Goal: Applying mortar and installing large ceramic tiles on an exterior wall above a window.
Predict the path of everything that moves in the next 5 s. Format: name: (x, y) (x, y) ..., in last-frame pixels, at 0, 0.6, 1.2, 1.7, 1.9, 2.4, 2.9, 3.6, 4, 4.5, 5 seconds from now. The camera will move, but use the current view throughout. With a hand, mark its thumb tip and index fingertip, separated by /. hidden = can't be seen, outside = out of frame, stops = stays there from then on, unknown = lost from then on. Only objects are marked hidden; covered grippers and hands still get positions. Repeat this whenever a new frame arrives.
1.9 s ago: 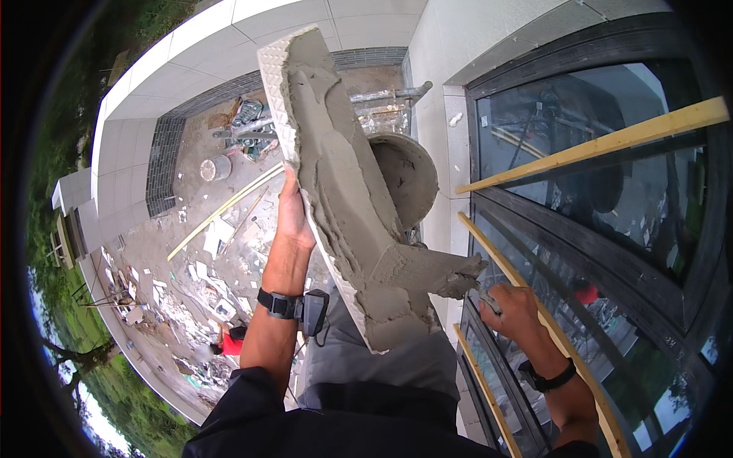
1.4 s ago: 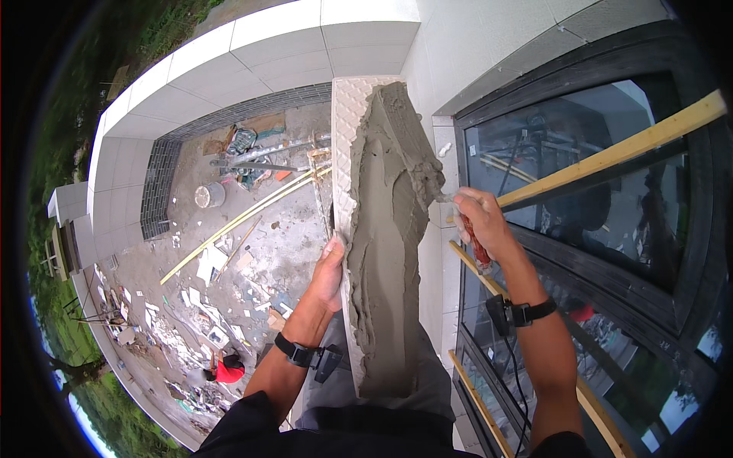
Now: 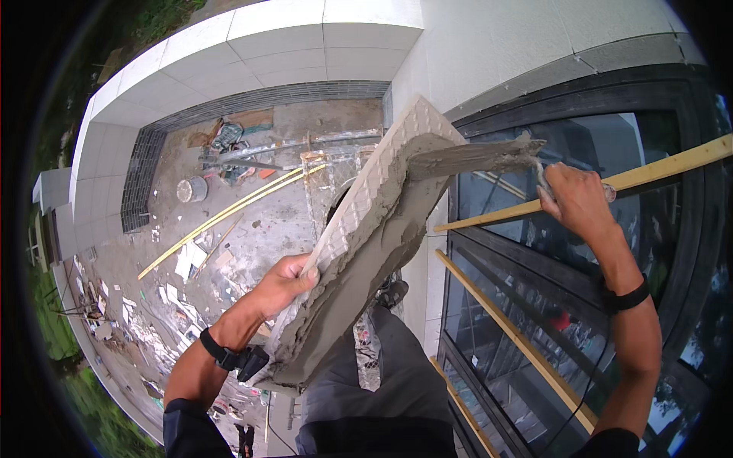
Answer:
long ceramic tile with mortar: (357, 246) (368, 253) (356, 241) (358, 236) (357, 240) (343, 243) (327, 248) (292, 235) (280, 226) (274, 227) (327, 273)
red-handled trowel: (504, 157) (513, 158) (453, 229) (496, 180) (485, 156) (420, 265) (373, 360) (373, 373) (386, 350) (437, 363) (442, 296)
left hand: (321, 274)/(334, 265) (311, 301)/(326, 291) (303, 277)/(313, 271) (302, 277)/(307, 277) (304, 283)/(309, 285) (313, 255)/(327, 242) (303, 232)/(318, 227) (235, 184)/(258, 168) (210, 185)/(236, 165) (221, 193)/(244, 178) (295, 247)/(314, 235)
right hand: (545, 191)/(558, 184) (543, 173)/(553, 196) (469, 260)/(467, 276) (516, 208)/(515, 228) (516, 187)/(520, 210) (443, 282)/(451, 309) (401, 370)/(417, 390) (399, 404)/(404, 411) (410, 390)/(413, 398) (458, 396)/(472, 391) (475, 328)/(489, 325)

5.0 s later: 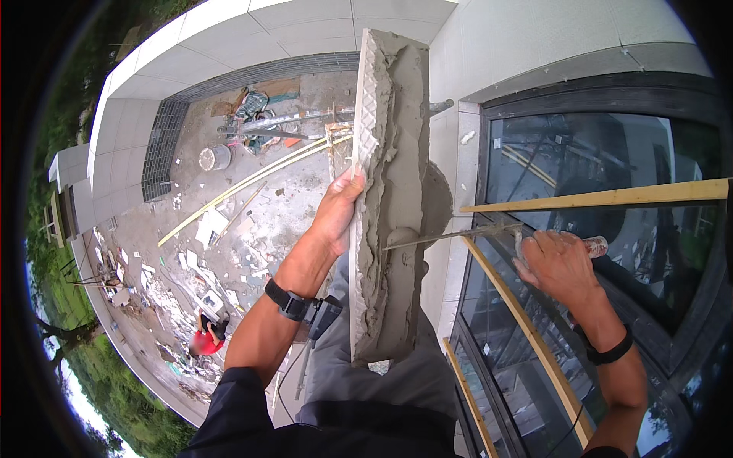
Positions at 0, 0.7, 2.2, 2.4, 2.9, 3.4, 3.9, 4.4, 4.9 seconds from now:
long ceramic tile with mortar: (389, 197) (415, 200) (322, 194) (310, 197) (304, 221) (315, 184) (355, 212) (378, 253) (419, 279)
red-handled trowel: (493, 231) (569, 132) (388, 220) (388, 220) (388, 220) (404, 246) (442, 316) (423, 364) (418, 357)
mortar bucket: (434, 204) (434, 204) (434, 204) (434, 204) (432, 212) (469, 259) (473, 350) (415, 370) (405, 362)
left hand: (362, 168)/(378, 162) (388, 200)/(399, 197) (253, 162)/(286, 145) (244, 158)/(276, 141) (276, 193)/(277, 172) (305, 143)/(316, 136) (368, 154)/(376, 148) (421, 187)/(435, 180) (461, 227)/(474, 213)
right hand: (525, 260)/(539, 254) (597, 177)/(611, 176) (469, 330)/(470, 324) (445, 305)/(448, 299) (402, 237)/(407, 238) (424, 274)/(428, 275) (417, 363)/(413, 363) (381, 364)/(382, 357) (376, 365)/(361, 361)

